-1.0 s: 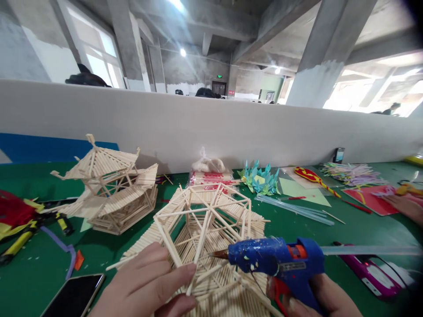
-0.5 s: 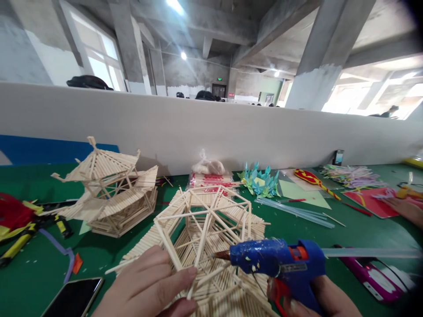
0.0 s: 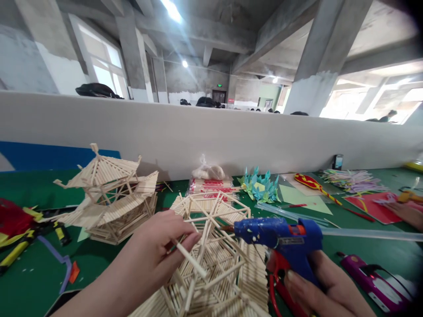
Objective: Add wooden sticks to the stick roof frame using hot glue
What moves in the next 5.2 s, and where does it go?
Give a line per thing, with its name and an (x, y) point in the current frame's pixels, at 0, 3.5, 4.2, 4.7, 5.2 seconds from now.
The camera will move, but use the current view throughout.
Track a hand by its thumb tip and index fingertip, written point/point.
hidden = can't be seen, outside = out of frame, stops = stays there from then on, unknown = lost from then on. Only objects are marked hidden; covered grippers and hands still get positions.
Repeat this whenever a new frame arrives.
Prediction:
blue hot glue gun: (286, 239) (259, 228) (257, 226) (317, 221) (308, 261)
thin wooden stick: (202, 249) (203, 238) (202, 238) hidden hidden
thin wooden stick: (190, 258) (208, 254) stops
left hand: (198, 236)/(195, 249) (197, 243)/(202, 248) (197, 243)/(206, 245) (200, 243)/(206, 243) (200, 243)/(209, 239)
right hand: (288, 270)/(274, 239) (266, 251)/(251, 230) (264, 250)/(247, 224) (323, 245)/(322, 241) (315, 264)/(316, 265)

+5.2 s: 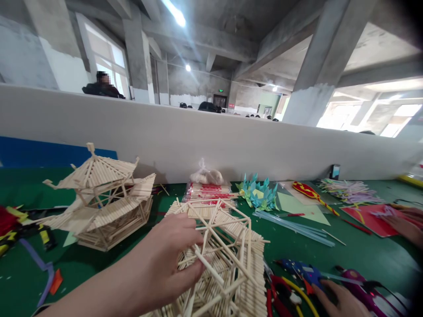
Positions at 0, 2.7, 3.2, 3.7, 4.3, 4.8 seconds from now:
right hand: (315, 279)/(316, 280) (217, 216)/(212, 216) (221, 246)/(201, 248) stops

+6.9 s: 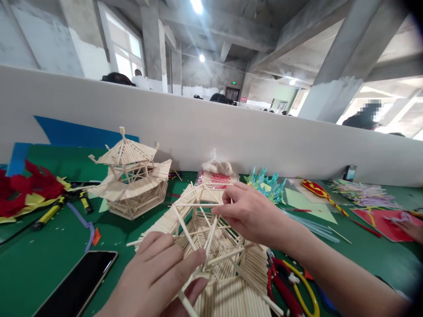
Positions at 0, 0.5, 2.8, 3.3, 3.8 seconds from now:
blue hot glue gun: hidden hidden (308, 263) (288, 234) (258, 190)
thin wooden stick: (187, 304) (191, 300) hidden (148, 202) (142, 213)
left hand: (195, 270)/(207, 259) (198, 260)/(210, 255) unknown
right hand: (225, 212)/(217, 217) (223, 214)/(214, 217) (316, 280)/(318, 270) unknown

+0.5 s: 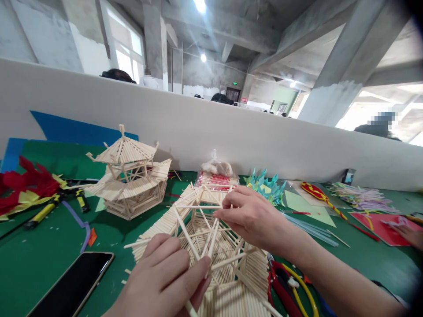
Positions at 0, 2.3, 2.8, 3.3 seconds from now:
blue hot glue gun: hidden (307, 267) (288, 238) (260, 193)
thin wooden stick: (191, 309) hidden (147, 204) (141, 214)
right hand: (224, 217)/(215, 220) (316, 285)/(317, 274) unknown

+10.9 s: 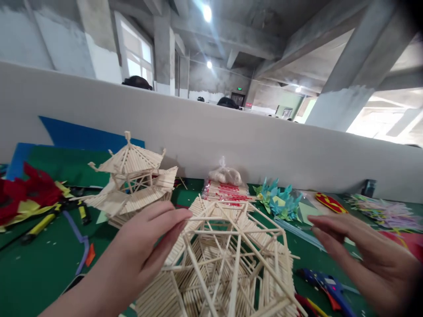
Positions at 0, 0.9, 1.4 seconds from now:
thin wooden stick: (202, 217) (194, 226) (193, 229)
left hand: (180, 227)/(192, 218) (170, 233)/(176, 218) (177, 224)/(179, 234)
right hand: (316, 240)/(308, 227) (217, 227)/(221, 241) (211, 231)/(217, 243)

